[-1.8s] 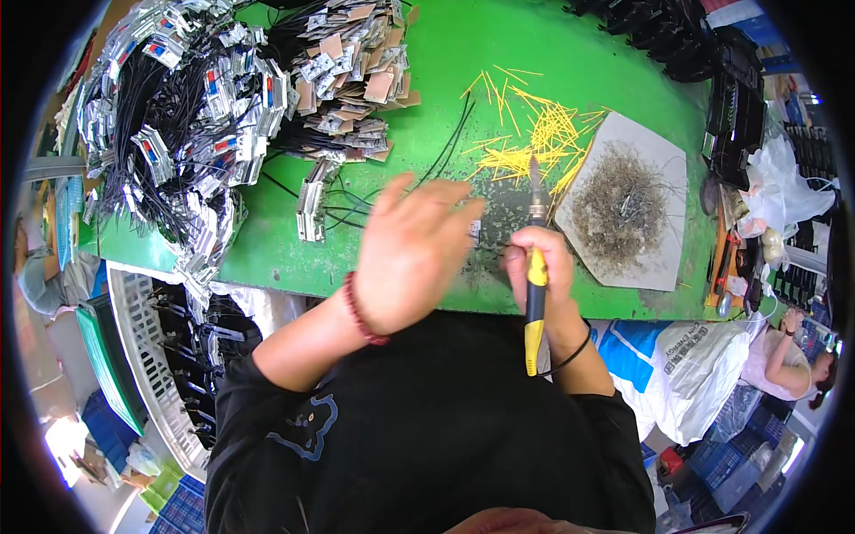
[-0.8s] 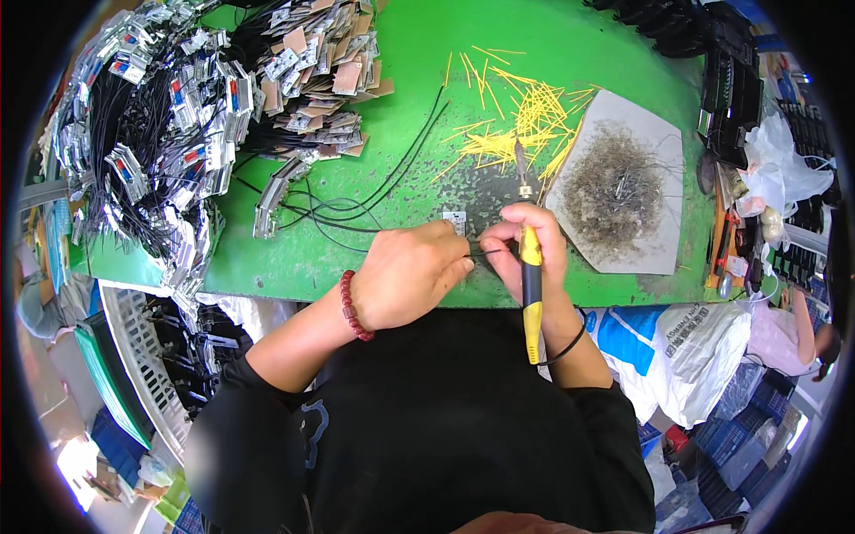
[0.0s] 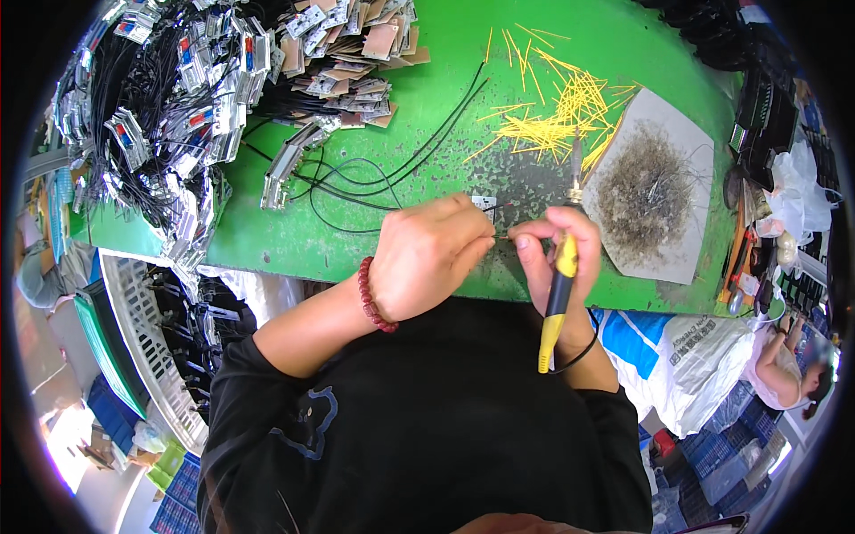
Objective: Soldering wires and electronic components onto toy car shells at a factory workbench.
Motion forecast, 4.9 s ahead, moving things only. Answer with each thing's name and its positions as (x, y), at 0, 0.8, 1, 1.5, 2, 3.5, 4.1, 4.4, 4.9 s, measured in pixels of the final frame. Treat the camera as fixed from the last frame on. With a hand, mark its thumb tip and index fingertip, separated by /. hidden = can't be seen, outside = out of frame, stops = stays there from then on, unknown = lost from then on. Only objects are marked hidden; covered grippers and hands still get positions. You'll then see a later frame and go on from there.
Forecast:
yellow and black soldering iron: (565, 260) (566, 275) (565, 272) (560, 258) (677, 297) (588, 264) (587, 263) (582, 260) (594, 265)
left hand: (483, 242)/(483, 235) (482, 244)/(482, 238) (481, 249)/(485, 242) (485, 252)/(483, 249) (477, 223)/(481, 219) (480, 213)/(478, 207) stops
right hand: (514, 240)/(545, 213) (517, 246)/(547, 223) (517, 246)/(546, 220) (505, 246)/(531, 206) (681, 290)/(678, 254) (569, 256)/(579, 243) (571, 254)/(581, 243) (564, 254)/(576, 239) (585, 263)/(593, 243)

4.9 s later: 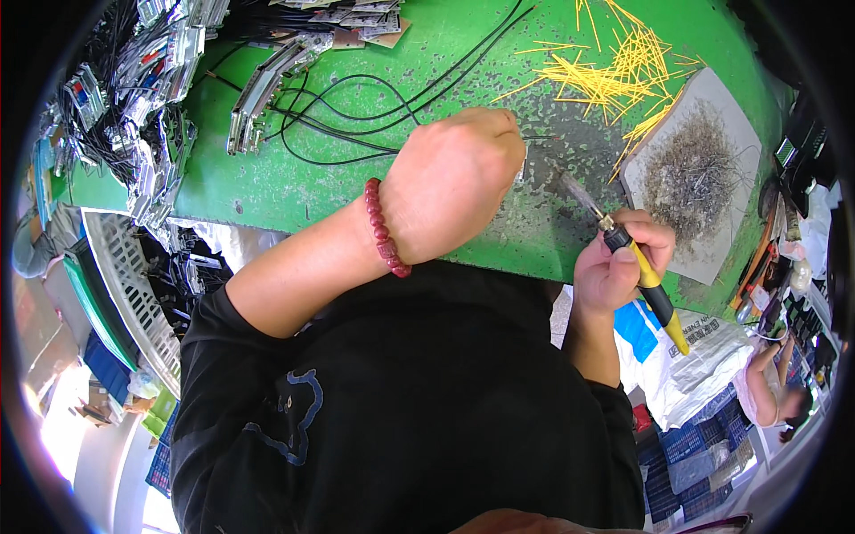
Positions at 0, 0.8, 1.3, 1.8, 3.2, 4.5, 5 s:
yellow and black soldering iron: (632, 255) (610, 213) (622, 242) (616, 234) (630, 251) stops
left hand: (506, 164)/(502, 160) (524, 170)/(530, 161) (516, 186)/(518, 183) (521, 200)/(515, 194) (508, 158)/(502, 159) stops
right hand: (623, 252)/(633, 226) (558, 158)/(586, 133) (558, 189)/(606, 167) (554, 186)/(596, 161) (629, 246)/(622, 205) (601, 236)/(611, 215) (606, 237)/(617, 216)

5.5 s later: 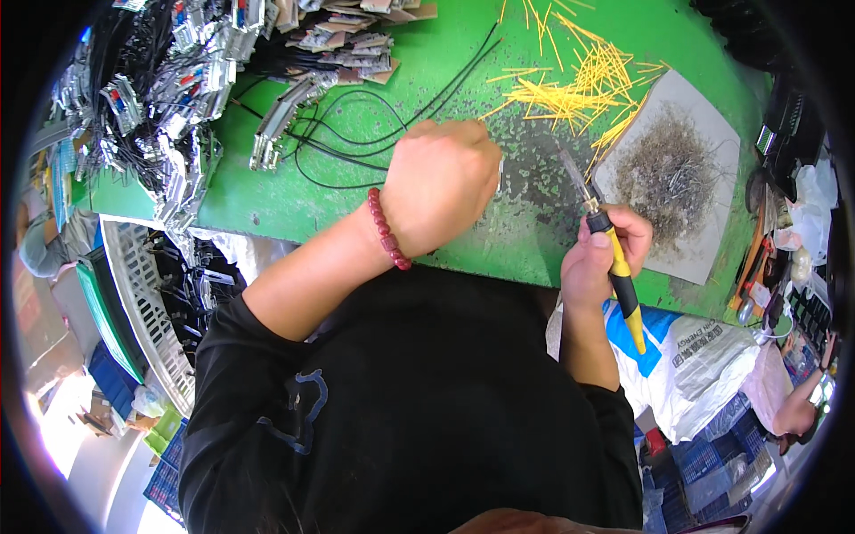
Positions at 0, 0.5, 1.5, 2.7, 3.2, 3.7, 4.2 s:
yellow and black soldering iron: (609, 243) (610, 249) (635, 216) (593, 220) (597, 236) (515, 197) (530, 203)
bunch of black wires with silver strips: (339, 156) (323, 144) (327, 165) (324, 165) (326, 165) (323, 167) (328, 179)
left hand: (489, 169)/(480, 170) (473, 63)/(454, 59) (490, 190)/(491, 181) (504, 196)/(502, 180) (501, 191)/(493, 184) (494, 206)/(486, 201) (482, 192)/(484, 180)
right hand: (598, 232)/(616, 213) (600, 235)/(616, 216) (577, 177)/(615, 140) (525, 189)/(571, 146) (537, 205)/(585, 169) (509, 195)/(484, 177) (498, 196)/(506, 157)

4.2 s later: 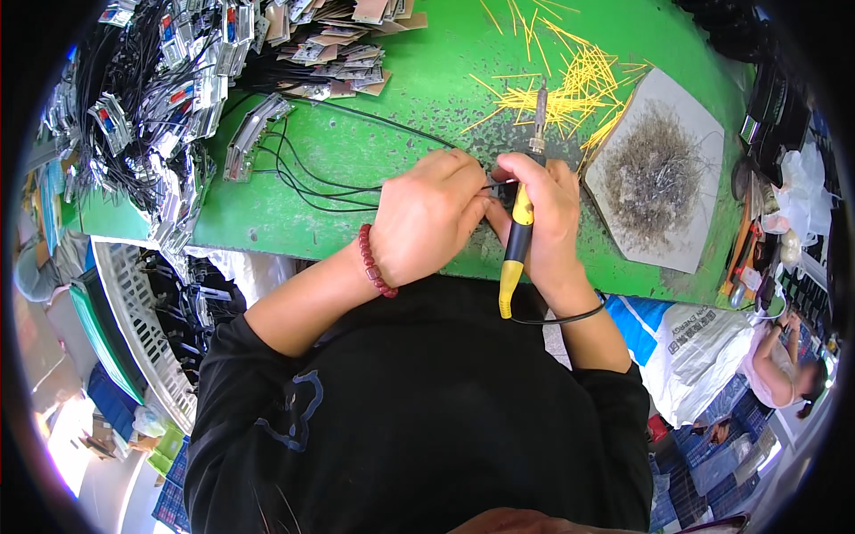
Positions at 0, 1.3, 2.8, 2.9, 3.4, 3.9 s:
yellow and black soldering iron: (524, 207) (679, 278) (623, 273) (605, 267) (590, 259) (589, 259)
bunch of black wires with silver strips: (325, 192) (337, 179) (325, 189) stops
right hand: (492, 201)/(499, 164) (675, 257)/(681, 260) (614, 257)/(619, 249) (586, 248)/(593, 240) (562, 235)/(574, 230) (570, 240)/(582, 235)

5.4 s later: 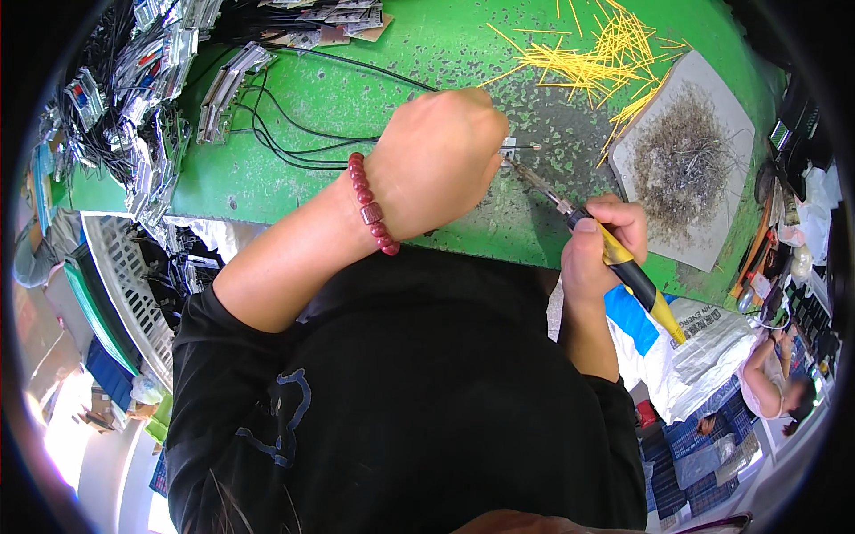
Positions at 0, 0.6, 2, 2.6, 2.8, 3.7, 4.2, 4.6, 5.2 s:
yellow and black soldering iron: (605, 242) (612, 248) (582, 213) (573, 200) (559, 197) (629, 248) (606, 243) (603, 241) (610, 243)
right hand: (578, 216)/(593, 213) (597, 225)/(609, 217) (534, 170)/(563, 140) (529, 157)/(551, 123) (520, 160)/(538, 125) (627, 235)/(607, 183) (570, 222)/(591, 211) (571, 222)/(593, 212) (590, 228)/(604, 211)

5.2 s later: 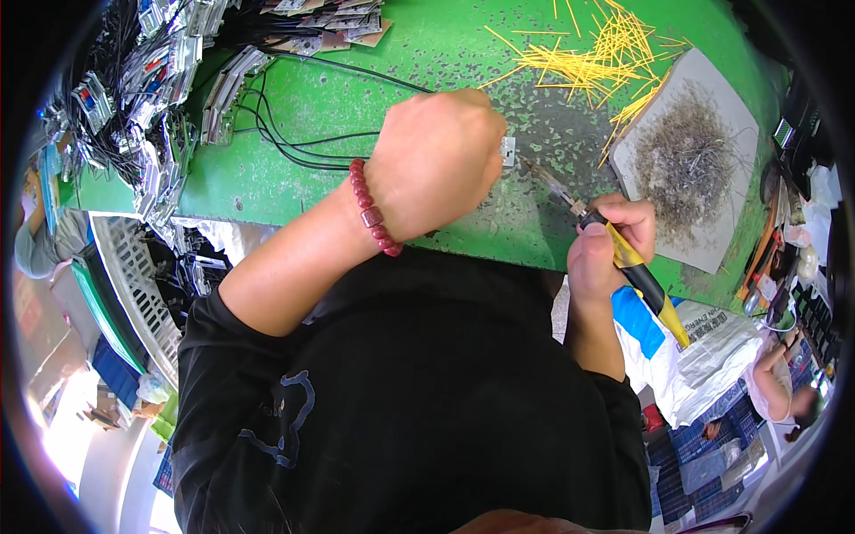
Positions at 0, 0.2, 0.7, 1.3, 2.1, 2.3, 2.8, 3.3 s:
yellow and black soldering iron: (612, 244) (613, 244) (610, 242) (604, 240) (613, 242) (615, 236) (695, 258) (802, 116)
small white circuit board: (508, 151) (508, 151) (508, 151) (508, 151) (508, 151) (506, 151) (530, 172) (547, 180)
bunch of black wires with silver strips: (306, 146) (305, 145) (306, 145) (305, 146) (306, 145) (306, 144) (305, 133) (276, 124)
left hand: (483, 146)/(473, 147) (481, 149)/(475, 149) (485, 143)/(474, 144) (487, 143)/(477, 144) (485, 142)/(475, 143) (481, 145)/(471, 146) (478, 163)/(482, 148) (458, 160)/(463, 141)
right hand: (591, 228)/(606, 212) (592, 227)/(607, 213) (582, 223)/(600, 210) (567, 220)/(592, 208) (588, 219)/(613, 203) (598, 213)/(611, 167) (711, 186)/(717, 177) unknown

